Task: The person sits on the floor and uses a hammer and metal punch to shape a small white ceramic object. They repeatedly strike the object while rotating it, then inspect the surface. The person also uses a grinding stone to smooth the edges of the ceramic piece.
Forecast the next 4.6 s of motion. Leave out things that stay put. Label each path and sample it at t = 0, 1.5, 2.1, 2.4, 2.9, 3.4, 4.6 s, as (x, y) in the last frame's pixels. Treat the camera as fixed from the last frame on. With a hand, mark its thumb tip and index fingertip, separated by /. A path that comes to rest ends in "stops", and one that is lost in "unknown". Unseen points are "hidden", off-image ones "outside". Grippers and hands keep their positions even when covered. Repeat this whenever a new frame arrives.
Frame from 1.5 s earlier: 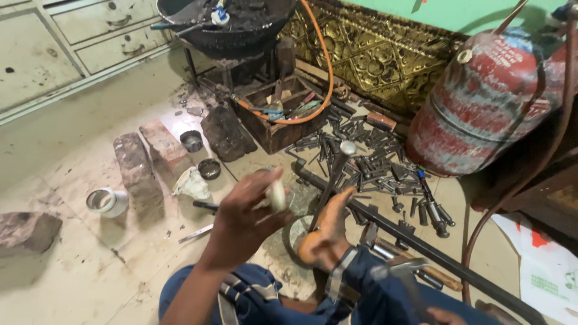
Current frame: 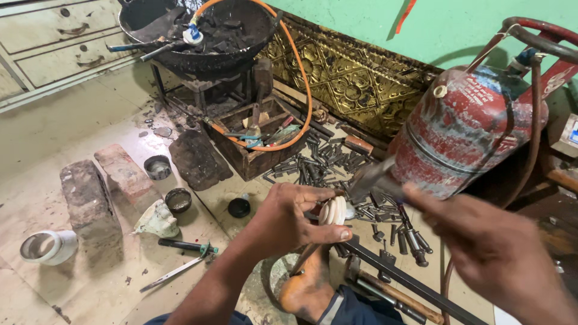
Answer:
metal hammer: (377, 181) (370, 192) (402, 168) (383, 184) (393, 168) (381, 183) (384, 184)
left hand: (345, 239)/(335, 203) (346, 245)/(347, 209) (347, 238)/(346, 204) (349, 236)/(345, 202) (342, 242)/(347, 191) (340, 245)/(345, 194) (346, 237)/(340, 199)
right hand: (444, 239)/(418, 197) (442, 247)/(410, 205) (453, 221)/(434, 177) (441, 234)/(411, 198) (456, 220)/(431, 202) (436, 237)/(420, 198) (450, 244)/(423, 200)

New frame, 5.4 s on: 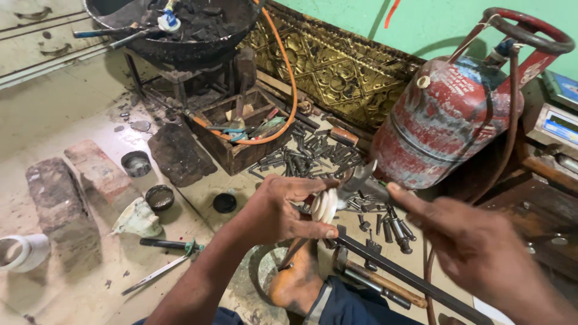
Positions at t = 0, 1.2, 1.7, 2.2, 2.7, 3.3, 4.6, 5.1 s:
metal hammer: (364, 183) (360, 186) (362, 185) (373, 173) (361, 188) (363, 188) (383, 166) (365, 186)
left hand: (332, 237)/(336, 184) (339, 227)/(328, 200) (335, 236)/(339, 185) (333, 237)/(336, 186) (334, 233)/(335, 196) (339, 232)/(337, 191) (339, 234)/(334, 201) (336, 231)/(336, 174)
right hand: (430, 232)/(403, 194) (428, 244)/(400, 199) (423, 237)/(402, 195) (445, 237)/(416, 194) (427, 233)/(404, 194) (426, 250)/(399, 198) (440, 227)/(419, 189) (433, 249)/(405, 198)

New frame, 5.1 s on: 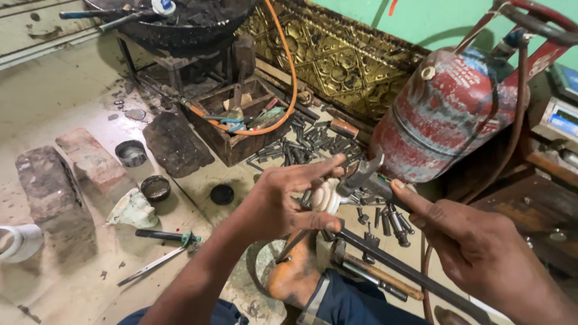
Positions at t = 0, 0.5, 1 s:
metal hammer: (367, 179) (385, 158) (399, 154)
left hand: (337, 226)/(337, 167) (340, 227)/(344, 177) (340, 226)/(339, 179)
right hand: (434, 244)/(408, 192) (448, 205)/(418, 172) (448, 215)/(437, 173)

